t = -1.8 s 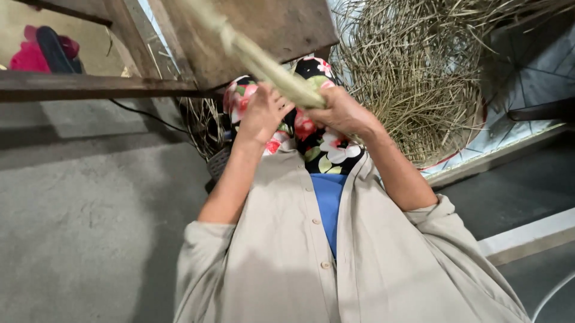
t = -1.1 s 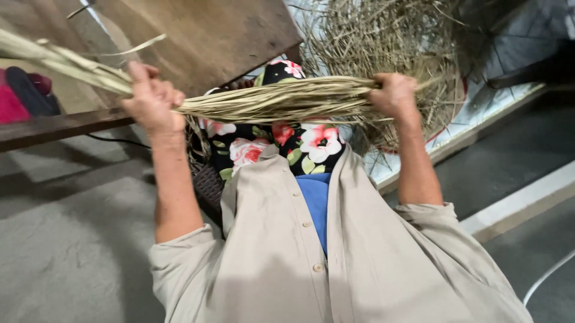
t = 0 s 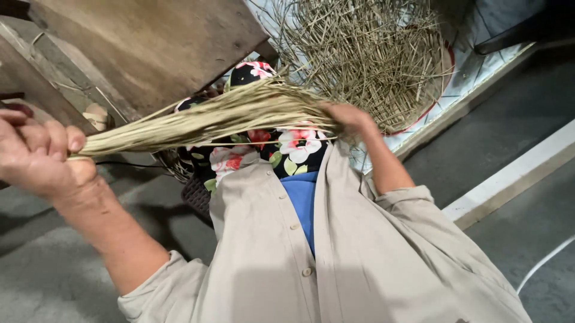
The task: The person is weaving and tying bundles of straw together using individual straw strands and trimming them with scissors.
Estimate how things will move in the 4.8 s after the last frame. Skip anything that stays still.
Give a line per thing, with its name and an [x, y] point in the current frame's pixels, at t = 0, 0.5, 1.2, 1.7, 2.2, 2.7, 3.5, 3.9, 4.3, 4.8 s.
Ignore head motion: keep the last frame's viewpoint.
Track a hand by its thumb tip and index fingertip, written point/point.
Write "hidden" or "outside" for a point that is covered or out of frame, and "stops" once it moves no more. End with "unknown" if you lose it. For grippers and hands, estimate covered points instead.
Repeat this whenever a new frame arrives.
long straw bundle: [135, 137] [126, 158] [219, 113] [162, 37] [156, 17] [162, 15] outside outside outside [114, 0]
left hand: [10, 117]/[28, 125] outside/[4, 146] [190, 76]/[202, 85] [44, 50]/[73, 43] [161, 54]/[115, 20] [191, 23]/outside [177, 4]/outside outside outside [164, 20]/outside
right hand: [322, 99]/[326, 110] [376, 104]/[386, 92] [357, 106]/[348, 87] [279, 38]/[276, 38] [205, 6]/[207, 12] outside [212, 72]/[206, 72] [212, 71]/[211, 77] stops

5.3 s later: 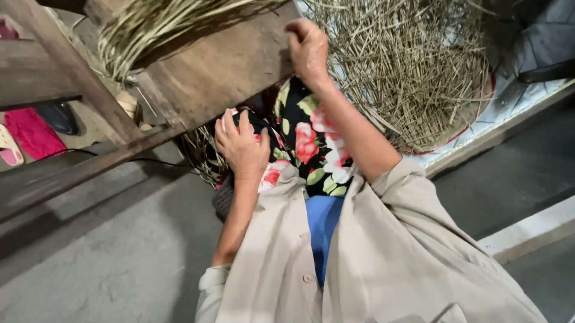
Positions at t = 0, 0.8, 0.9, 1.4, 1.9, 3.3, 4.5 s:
folded straw strand: hidden [229, 41] [229, 41] [228, 45] [293, 55] [203, 61] hidden
left hand: [264, 132]/[245, 113] [260, 134]/[242, 116] [261, 133]/[243, 115] [251, 81]/[256, 44] [246, 87]/[256, 48] [202, 68]/[192, 50] [230, 84]/[232, 79]
right hand: [291, 34]/[283, 31] [274, 61]/[266, 39] [284, 54]/[273, 35] [294, 54]/[289, 50] [385, 52]/[377, 42] [213, 59]/[214, 55] [343, 38]/[340, 46]

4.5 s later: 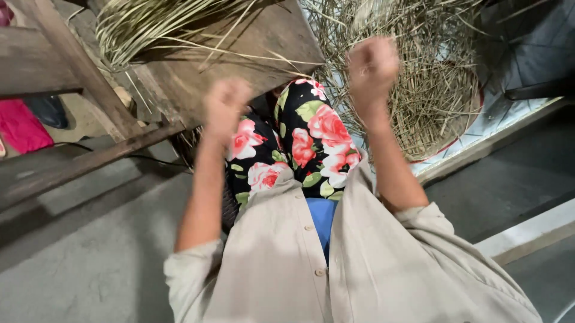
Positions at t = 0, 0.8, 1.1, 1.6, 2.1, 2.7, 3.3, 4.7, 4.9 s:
folded straw strand: hidden [243, 121] [253, 120] [258, 122] [245, 126] [244, 142] [262, 132] [262, 151] [276, 142]
left hand: [242, 87]/[244, 82] [188, 85]/[200, 78] [157, 66]/[166, 71] [157, 57]/[147, 84] unknown
right hand: [357, 49]/[355, 57] [345, 149]/[351, 152] [374, 160]/[378, 164] [398, 173]/[394, 172] [343, 166]/[346, 169] [315, 166]/[315, 164] [339, 176]/[339, 179] [361, 122]/[357, 121] [390, 115]/[386, 112]

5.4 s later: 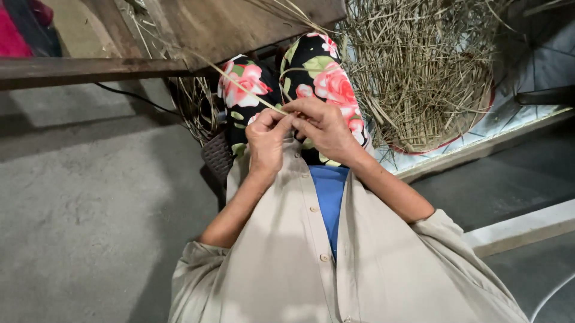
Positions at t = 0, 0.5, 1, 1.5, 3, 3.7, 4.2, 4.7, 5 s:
folded straw strand: [252, 93] [235, 95] [266, 87] [268, 79] [280, 94] [280, 87] [267, 85] [262, 101] [262, 101]
folded straw strand: [287, 9] [287, 9] [287, 9] [287, 9] [273, 11] outside [349, 30] [378, 89] [328, 102]
left hand: [293, 114]/[290, 117] [293, 97]/[303, 106] [186, 2]/[199, 8] outside/[150, 10] [351, 144]/[345, 122] [325, 113]/[318, 103] [309, 98]/[310, 95] [329, 98]/[336, 81] [317, 101]/[321, 100]
right hand: [294, 121]/[285, 106] [292, 134]/[289, 123] [375, 145]/[370, 138] [396, 147]/[392, 143] [333, 55]/[332, 44] outside [373, 3]/[376, 7] [339, 95]/[329, 93] [336, 98]/[337, 97]

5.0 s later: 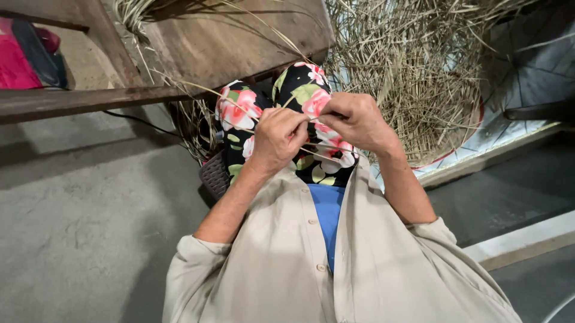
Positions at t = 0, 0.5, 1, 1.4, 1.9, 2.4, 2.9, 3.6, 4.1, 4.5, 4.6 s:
folded straw strand: [250, 115] [250, 115] [250, 115] [250, 115] [250, 115] [250, 115] [250, 115] [250, 115] [250, 115] [264, 117] [266, 119]
folded straw strand: [316, 120] [353, 88] [341, 99] [318, 74] [308, 122] [262, 97] [265, 92] [277, 91] [260, 105] [255, 107] [257, 109]
left hand: [305, 120]/[309, 119] [300, 102]/[296, 104] [309, 99]/[301, 106] [230, 59]/[235, 75] [301, 117]/[321, 121] [213, 32]/[214, 42] [179, 15]/[168, 37] unknown
right hand: [323, 117]/[324, 116] [417, 86]/[414, 82] [358, 98]/[355, 99] [427, 93]/[422, 94] [318, 126]/[319, 128] [345, 154]/[343, 150] [385, 166]/[388, 175] [423, 160]/[413, 156] [308, 138]/[308, 133] [308, 156]/[304, 138] [314, 160]/[309, 135]

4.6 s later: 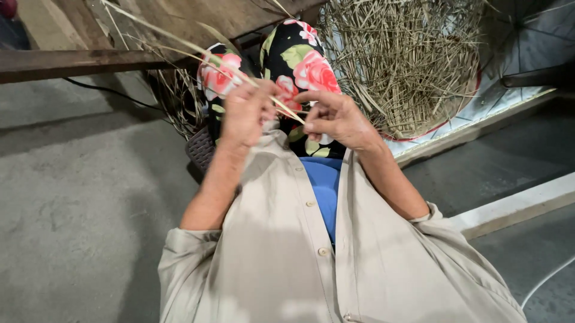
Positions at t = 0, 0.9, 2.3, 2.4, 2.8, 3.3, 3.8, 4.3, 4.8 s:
folded straw strand: [247, 80] [226, 80] [253, 111] stops
folded straw strand: [238, 72] [213, 74] [263, 109] stops
thin straw strand: hidden outside outside outside outside [290, 19] hidden hidden hidden
thin straw strand: [280, 8] [280, 8] [280, 8] [280, 8] [280, 8] [280, 8] outside [250, 8] [446, 4]
left hand: [265, 80]/[268, 88] [295, 119]/[278, 122] outside/[259, 3] outside outside outside [274, 21]/[271, 24] outside outside
right hand: [304, 128]/[298, 101] [346, 44]/[342, 49] [273, 3]/[276, 9] [284, 5]/[283, 10] outside unknown

